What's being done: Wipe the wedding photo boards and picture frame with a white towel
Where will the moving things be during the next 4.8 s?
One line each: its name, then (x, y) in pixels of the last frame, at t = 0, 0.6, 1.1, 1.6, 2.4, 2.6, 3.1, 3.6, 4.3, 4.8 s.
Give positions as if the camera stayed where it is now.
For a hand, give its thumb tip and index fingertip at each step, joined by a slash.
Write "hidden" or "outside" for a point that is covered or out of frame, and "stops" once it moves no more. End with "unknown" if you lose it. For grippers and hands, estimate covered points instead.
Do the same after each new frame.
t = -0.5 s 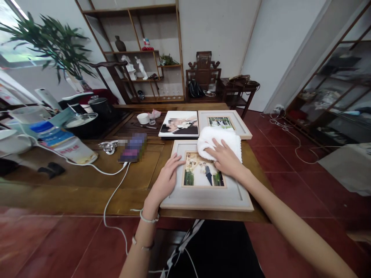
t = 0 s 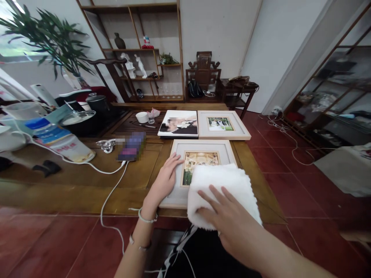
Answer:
white towel: (223, 196) (221, 156) (215, 173) (219, 148) (223, 146) (224, 154) (224, 170) (223, 159) (222, 145) (224, 174)
right hand: (223, 226)/(196, 211) (219, 173)/(203, 162) (220, 196)/(195, 180) (225, 162)/(204, 151) (225, 160)/(209, 147) (224, 169)/(206, 158) (228, 192)/(205, 176) (223, 177)/(204, 166) (223, 162)/(208, 148) (226, 200)/(201, 188)

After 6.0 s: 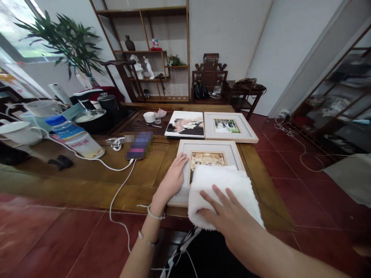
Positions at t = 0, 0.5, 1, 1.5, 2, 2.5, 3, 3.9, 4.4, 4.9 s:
white towel: (224, 197) (218, 144) (222, 198) (214, 148) (218, 184) (206, 161) (230, 173) (246, 144) (236, 152) (245, 185)
right hand: (228, 226)/(197, 212) (228, 159)/(205, 149) (217, 218)/(194, 211) (215, 161)/(198, 156) (226, 213)/(198, 197) (198, 176)/(188, 173) (241, 192)/(211, 183) (254, 153)/(233, 144) (239, 166)/(221, 158) (245, 209)/(222, 194)

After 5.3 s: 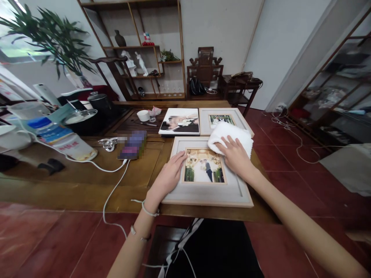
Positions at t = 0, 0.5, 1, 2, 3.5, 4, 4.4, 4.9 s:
white towel: (231, 140) (239, 190) (227, 142) (227, 140) (229, 180) (226, 144) (231, 193) (220, 138)
right hand: (231, 154)/(217, 143) (244, 218)/(213, 200) (226, 157)/(211, 148) (226, 155)/(211, 145) (240, 206)/(209, 192) (226, 160)/(208, 151) (246, 223)/(205, 208) (220, 152)/(203, 142)

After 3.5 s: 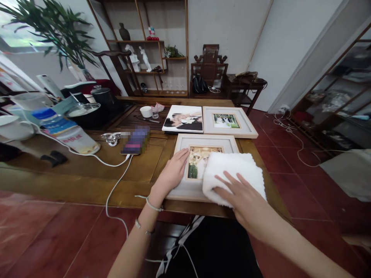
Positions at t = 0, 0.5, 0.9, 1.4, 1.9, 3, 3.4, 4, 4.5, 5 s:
white towel: (233, 178) (230, 143) (235, 191) (224, 136) (227, 182) (223, 171) (214, 139) (220, 172) (208, 140) (214, 174)
right hand: (243, 205)/(213, 190) (229, 159)/(212, 149) (249, 222)/(209, 205) (224, 150)/(207, 140) (243, 208)/(206, 197) (230, 194)/(200, 183) (217, 153)/(197, 148) (227, 195)/(199, 184) (202, 154)/(188, 149) (208, 197)/(191, 190)

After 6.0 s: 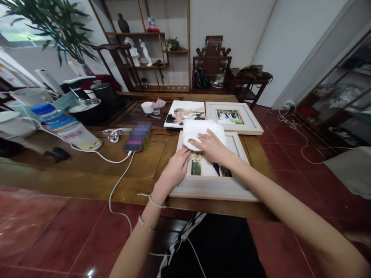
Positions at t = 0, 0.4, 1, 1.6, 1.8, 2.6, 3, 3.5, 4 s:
white towel: (204, 136) (246, 135) (268, 193) (239, 136) (240, 141) (236, 133) (247, 174) (240, 134) (243, 176)
right hand: (207, 146)/(191, 141) (250, 147)/(228, 141) (284, 210)/(244, 196) (242, 150)/(223, 142) (242, 157)/(223, 149) (237, 147)/(222, 137) (256, 196)/(223, 184) (245, 151)/(226, 138) (254, 203)/(220, 188)

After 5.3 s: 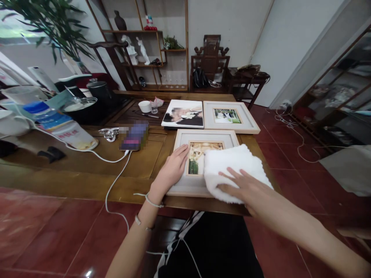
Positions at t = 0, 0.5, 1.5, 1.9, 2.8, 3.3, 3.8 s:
white towel: (237, 173) (231, 139) (232, 133) (241, 191) (231, 152) (234, 170) (230, 145)
right hand: (258, 199)/(217, 185) (234, 152)/(213, 146) (233, 148)/(215, 139) (239, 218)/(214, 205) (231, 170)/(212, 160) (237, 195)/(212, 180) (231, 162)/(213, 152)

